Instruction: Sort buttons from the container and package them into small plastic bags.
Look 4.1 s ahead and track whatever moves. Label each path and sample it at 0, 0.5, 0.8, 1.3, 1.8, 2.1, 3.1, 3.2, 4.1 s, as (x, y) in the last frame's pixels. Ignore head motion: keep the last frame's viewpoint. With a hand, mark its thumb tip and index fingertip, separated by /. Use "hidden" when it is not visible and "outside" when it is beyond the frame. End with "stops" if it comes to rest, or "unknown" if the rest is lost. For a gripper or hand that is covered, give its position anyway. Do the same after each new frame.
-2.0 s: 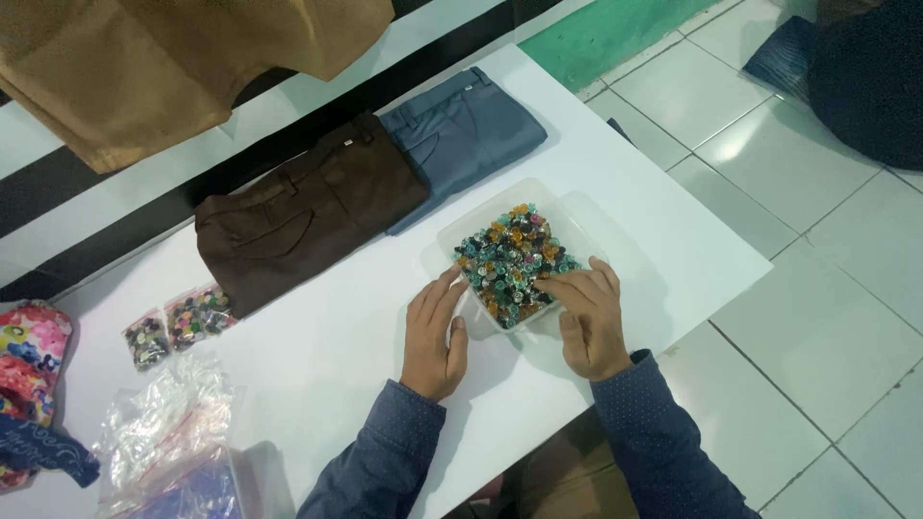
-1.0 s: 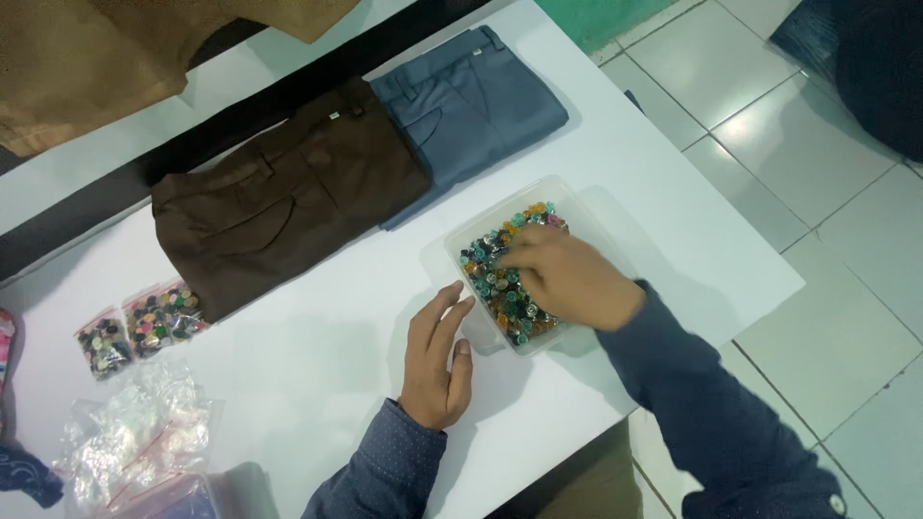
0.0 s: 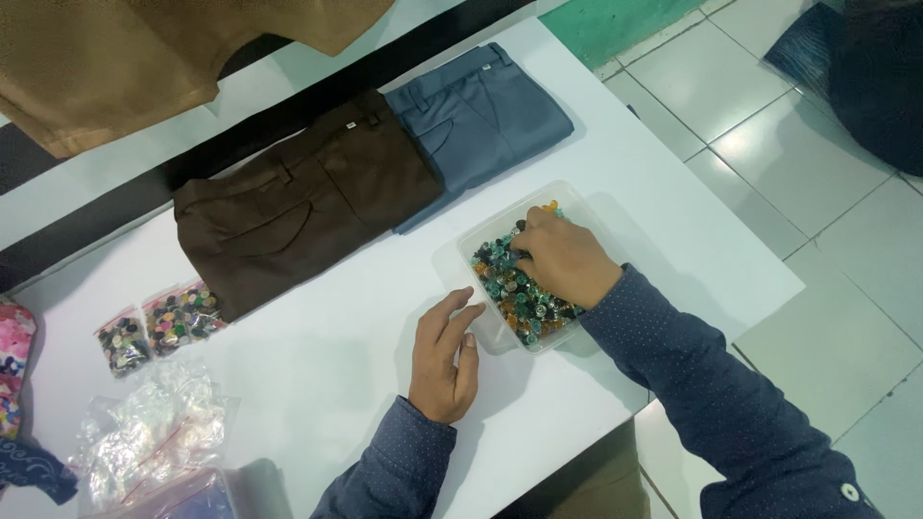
right hand: (524, 262)/(518, 248) (535, 258)/(529, 248) (538, 261)/(525, 241) (574, 228)/(565, 229) (582, 281)/(586, 280) (563, 259)/(554, 260) (574, 269)/(570, 271) (571, 261)/(558, 262) (561, 275)/(556, 262)

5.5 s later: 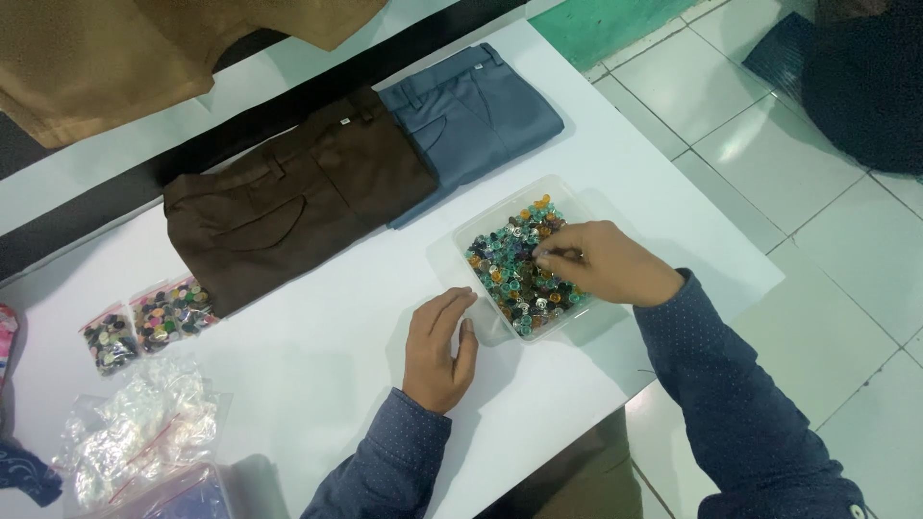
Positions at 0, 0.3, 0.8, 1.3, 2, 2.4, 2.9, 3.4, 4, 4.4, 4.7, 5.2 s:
translucent purple button: (538, 255) (500, 311) (507, 309) hidden hidden hidden hidden hidden (482, 298) (370, 337) (353, 334) (357, 341)
translucent purple button: hidden hidden hidden hidden hidden (564, 251) (567, 252) (563, 255) (490, 290) (389, 336) (359, 335) (362, 342)
left hand: (463, 323)/(477, 297) (492, 329)/(488, 301) (502, 321)/(510, 305) (532, 284)/(540, 275) (531, 286)/(535, 276) (549, 267)/(552, 253) (555, 270)/(561, 253) (558, 268)/(560, 256) (485, 303)/(487, 291) (375, 344)/(372, 330) (357, 346)/(358, 337) (361, 350)/(353, 336)
right hand: (542, 259)/(537, 250) (506, 317)/(498, 320) (516, 315)/(508, 317) (592, 270)/(582, 266) (571, 263)/(569, 268) (580, 264)/(559, 233) (583, 261)/(567, 229) (573, 266)/(560, 242) (496, 301)/(485, 278) (398, 344)/(376, 330) (371, 346)/(353, 333) (370, 344)/(361, 324)

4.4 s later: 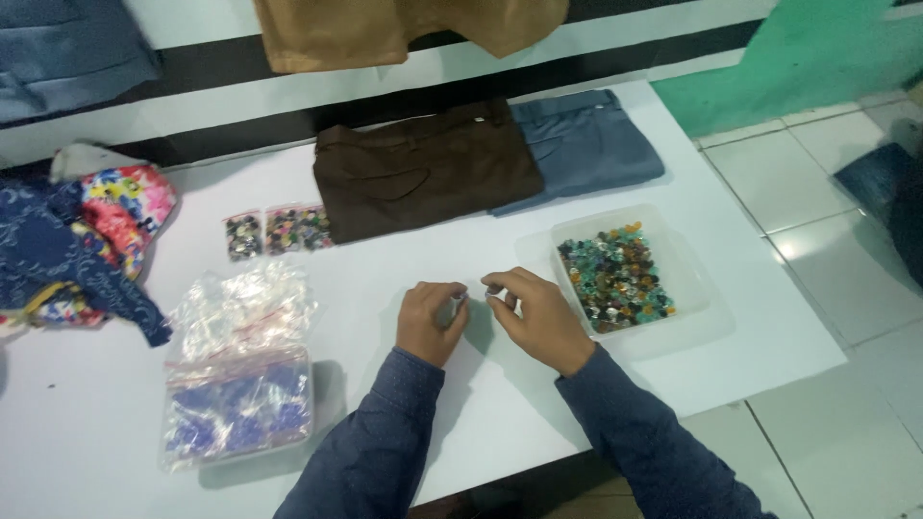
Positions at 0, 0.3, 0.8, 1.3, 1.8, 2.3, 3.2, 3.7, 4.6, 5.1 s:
translucent purple button: (461, 294) (440, 292) (443, 298) (442, 299) (439, 300) (442, 300) (439, 299) (437, 298) (436, 304) (436, 307)
translucent purple button: (489, 290) (453, 290) (452, 297) (448, 298) (447, 299) (449, 299) (449, 293) (447, 296) (445, 302) (444, 306)
left hand: (463, 302)/(466, 288) (440, 304)/(443, 296) (445, 306)/(440, 293) (440, 309)/(437, 299) (440, 311)/(439, 296) (437, 308)/(440, 299) (439, 311)/(439, 292) (438, 312)/(435, 294) (466, 311)/(462, 339) (539, 334)/(550, 332)
right hand: (494, 299)/(480, 282) (459, 302)/(447, 287) (458, 301)/(454, 283) (453, 301)/(448, 290) (453, 306)/(450, 293) (457, 302)/(453, 299) (457, 301)/(449, 292) (456, 306)/(449, 294) (472, 321)/(467, 311) (592, 347)/(582, 329)

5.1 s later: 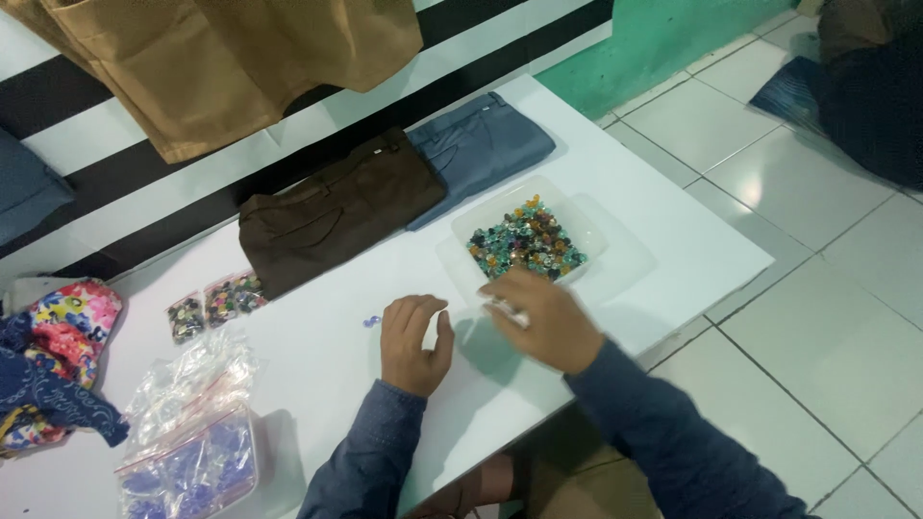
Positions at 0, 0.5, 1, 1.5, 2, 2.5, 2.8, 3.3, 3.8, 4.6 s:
translucent purple button: hidden hidden hidden hidden hidden (477, 215) (474, 216) (478, 219) (478, 231) (388, 313)
translucent purple button: hidden hidden hidden hidden hidden hidden hidden (495, 223) (497, 224) (388, 308)
left hand: (441, 311)/(449, 306) (496, 251)/(505, 236) (502, 286)/(498, 287) (504, 244)/(502, 246) (497, 229)/(505, 227) (477, 220)/(479, 211) (476, 222)/(477, 212) (482, 225)/(483, 213) (482, 237)/(480, 227) (394, 317)/(390, 307)
right hand: (490, 308)/(476, 293) (548, 244)/(537, 236) (553, 256)/(551, 263) (563, 241)/(554, 235) (555, 238)/(548, 227) (510, 240)/(504, 230) (504, 243)/(494, 240) (503, 228)/(497, 223) (510, 232)/(500, 223) (400, 308)/(384, 296)

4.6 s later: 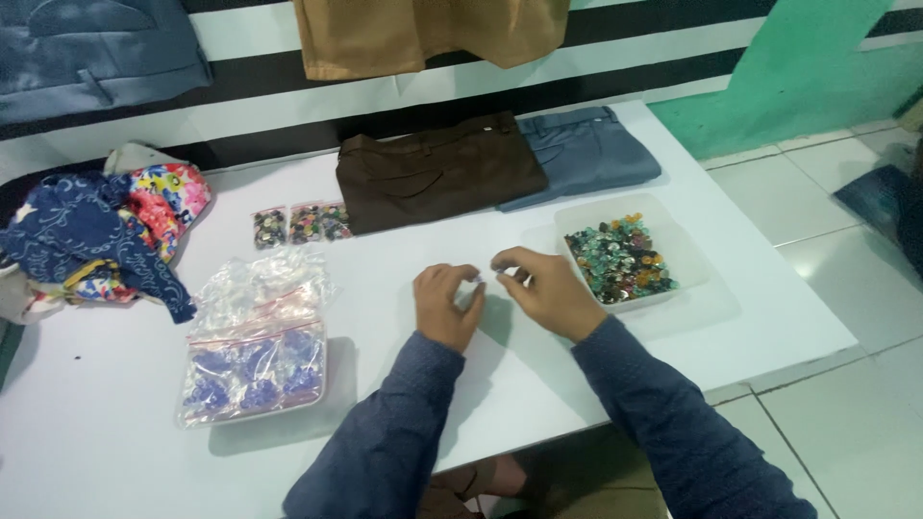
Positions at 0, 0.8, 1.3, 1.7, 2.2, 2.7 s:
translucent purple button: (479, 280) (445, 295) (443, 294) (444, 289) (456, 287) (456, 287)
translucent purple button: (499, 271) (467, 282) (462, 285) (452, 284) (464, 284) (464, 284)
left hand: (478, 286)/(478, 275) (450, 306)/(440, 294) (447, 300)/(443, 296) (444, 295)/(438, 293) (442, 284)/(436, 290) (489, 321)/(469, 346)
right hand: (500, 277)/(488, 261) (472, 298)/(468, 281) (468, 289)/(461, 283) (460, 289)/(454, 283) (471, 296)/(468, 288) (505, 344)/(512, 344)

